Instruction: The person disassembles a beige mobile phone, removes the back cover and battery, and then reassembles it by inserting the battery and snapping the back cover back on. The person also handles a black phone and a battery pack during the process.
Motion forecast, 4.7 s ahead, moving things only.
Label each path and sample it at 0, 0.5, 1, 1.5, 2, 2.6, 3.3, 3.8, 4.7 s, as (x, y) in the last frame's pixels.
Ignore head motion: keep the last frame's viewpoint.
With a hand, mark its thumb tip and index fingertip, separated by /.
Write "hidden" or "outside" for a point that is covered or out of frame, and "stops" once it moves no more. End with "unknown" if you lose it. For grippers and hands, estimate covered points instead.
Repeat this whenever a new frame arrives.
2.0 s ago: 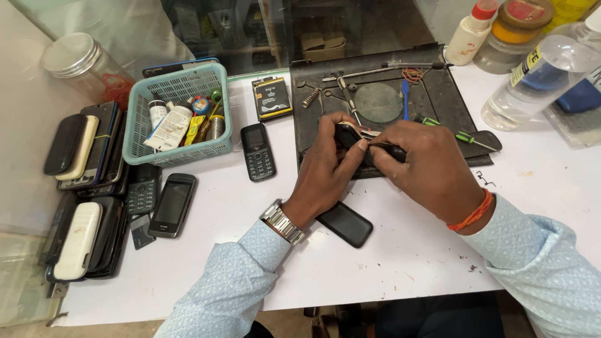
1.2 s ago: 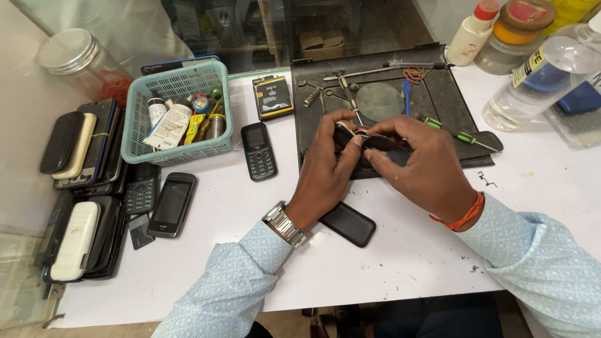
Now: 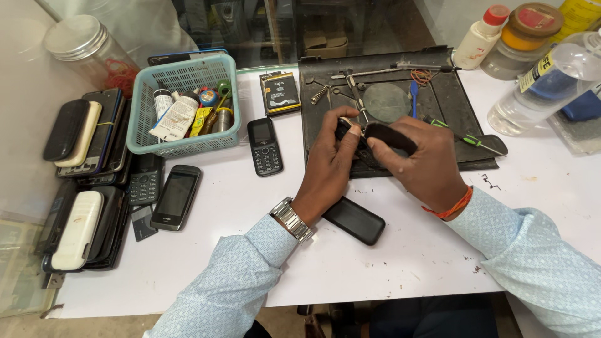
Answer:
flat black pry card: (391, 137) (389, 139) (390, 142) (392, 155) (419, 122) (414, 129) (409, 142) (413, 145) (402, 138)
left hand: (357, 129)/(356, 114) (359, 131)/(356, 114) (361, 133)/(360, 114) (358, 130)/(357, 112) (357, 129)/(359, 115) (337, 122)/(351, 106) (336, 122)/(359, 111) (361, 146)/(360, 96) (362, 159)/(342, 80)
right hand: (375, 145)/(379, 140) (375, 145)/(381, 141) (376, 148)/(382, 143) (377, 161)/(385, 155) (403, 125)/(404, 108) (412, 145)/(389, 125) (379, 180)/(382, 142) (379, 182)/(384, 145) (375, 183)/(377, 141)

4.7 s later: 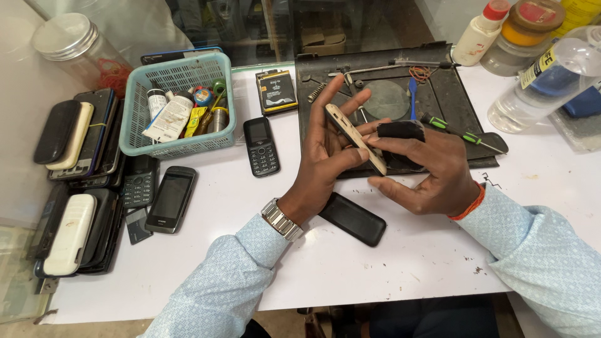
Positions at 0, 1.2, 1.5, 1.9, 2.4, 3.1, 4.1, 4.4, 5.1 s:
beige and black keypad phone: (355, 140) (370, 152) (370, 153) (371, 154) (370, 154) (370, 154) (371, 155) (372, 156) (369, 151)
flat black pry card: (401, 137) (407, 149) (408, 149) (409, 149) (409, 148) (409, 147) (406, 144) (408, 143) (411, 146)
left hand: (361, 158)/(339, 78) (377, 183)/(384, 106) (379, 184)/(385, 108) (380, 185)/(384, 108) (379, 185)/(384, 108) (377, 182)/(377, 101) (385, 182)/(377, 101) (386, 180)/(373, 103) (372, 171)/(368, 107)
right hand: (373, 183)/(376, 140) (399, 144)/(406, 122) (399, 145)/(407, 122) (400, 144)/(409, 121) (401, 142)/(410, 120) (399, 140)/(405, 119) (396, 139)/(397, 117) (395, 141)/(397, 118) (392, 143)/(396, 133)

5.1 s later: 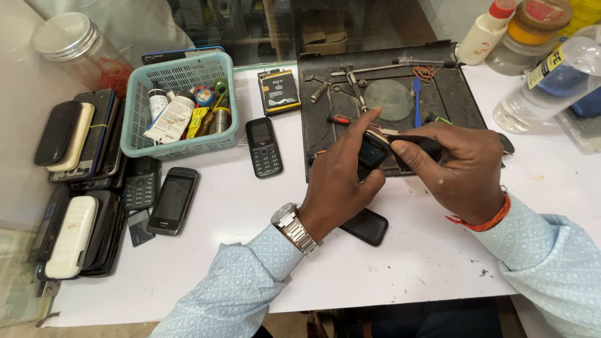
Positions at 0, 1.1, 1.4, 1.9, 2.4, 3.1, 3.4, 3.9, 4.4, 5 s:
beige and black keypad phone: (374, 152) (381, 159) (382, 158) (383, 154) (360, 151) (372, 162) (371, 154) (380, 150) (384, 151) (385, 148)
flat black pry card: (416, 147) (420, 152) (420, 151) (419, 143) (418, 135) (417, 124) (413, 125) (390, 134) (390, 123) (393, 118)
left hand: (376, 173)/(373, 108) (375, 178)/(380, 112) (374, 175)/(379, 109) (376, 173)/(378, 106) (375, 166)/(346, 96) (385, 168)/(367, 120) (384, 161)/(357, 121) (370, 150)/(369, 106) (356, 155)/(365, 104) (361, 151)/(365, 109)
right hand: (397, 144)/(401, 134) (398, 153)/(403, 146) (398, 155)/(399, 152) (395, 152)/(393, 147) (413, 131)/(419, 104) (391, 171)/(408, 114) (373, 196)/(396, 119) (374, 180)/(372, 138) (370, 174)/(374, 131) (371, 171)/(378, 126)

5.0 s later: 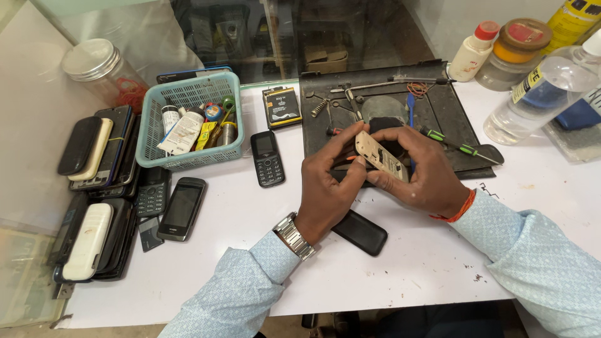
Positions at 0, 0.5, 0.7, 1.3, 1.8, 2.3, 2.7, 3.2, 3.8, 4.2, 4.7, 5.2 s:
beige and black keypad phone: (380, 159) (377, 158) (371, 156) (361, 161) (363, 163) (364, 161) (365, 162) (362, 159) (357, 154) (358, 152) (361, 154) (355, 152)
flat black pry card: (387, 131) (386, 129) (385, 132) (391, 155) (380, 156) (382, 151) (379, 153) (379, 153) (378, 163) (374, 167) (376, 172) (378, 161)
left hand: (358, 161)/(360, 122) (358, 163)/(361, 119) (353, 161)/(355, 119) (345, 149)/(342, 121) (349, 150)/(343, 125) (350, 145)/(342, 125) (351, 145)/(342, 125) (349, 146)/(340, 126) (349, 149)/(342, 128) (351, 150)/(344, 130) (355, 152)/(346, 131) (347, 147)/(341, 127)
right hand: (367, 180)/(373, 138) (366, 178)/(373, 136) (370, 170)/(375, 136) (387, 151)/(393, 131) (382, 157)/(398, 154) (383, 153)/(401, 153) (381, 154)/(398, 154) (367, 159)/(375, 149) (362, 166)/(367, 156) (361, 169)/(368, 162) (365, 177)/(371, 168) (364, 169)/(376, 160)

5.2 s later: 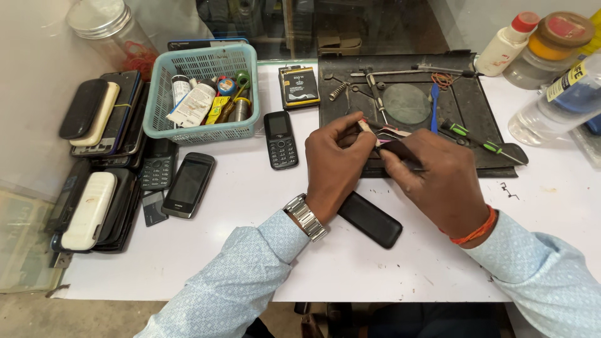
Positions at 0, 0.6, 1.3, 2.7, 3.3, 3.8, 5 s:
flat black pry card: (400, 151) (395, 148) (390, 150) (403, 143) (403, 144) (410, 137) (416, 137)
left hand: (368, 134)/(362, 113) (363, 131)/(355, 109) (363, 130)/(354, 107) (375, 140)/(365, 104) (373, 136)/(362, 100) (377, 131)/(362, 98) (392, 155)/(358, 89)
right hand: (385, 158)/(398, 150) (385, 154)/(393, 145) (379, 154)/(385, 146) (384, 148)/(392, 143) (383, 149)/(390, 142) (391, 139)/(398, 138) (395, 138)/(398, 141)

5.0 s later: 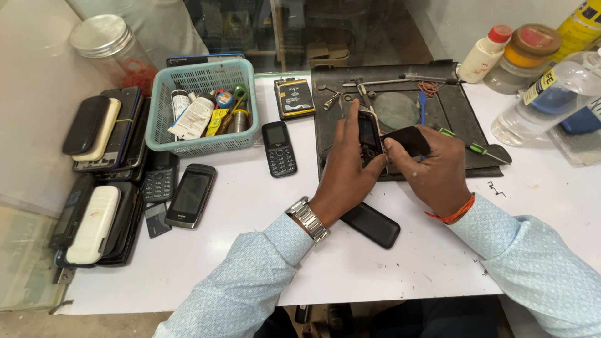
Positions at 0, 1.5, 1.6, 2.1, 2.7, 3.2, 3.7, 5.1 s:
flat black pry card: (408, 142) (405, 136) (405, 135) (406, 131) (402, 135) (404, 133) (408, 131) (402, 131)
left hand: (385, 159)/(351, 99) (387, 157)/(352, 98) (389, 156)/(352, 98) (387, 158)/(352, 97) (382, 155)/(350, 96) (387, 154)/(356, 100) (386, 153)/(357, 100) (373, 135)/(367, 109)
right hand: (388, 143)/(391, 146) (386, 139)/(390, 145) (386, 138)/(389, 145) (385, 136)/(387, 146) (379, 139)/(383, 139) (409, 142)/(396, 118) (390, 136)/(391, 141) (381, 149)/(383, 139)

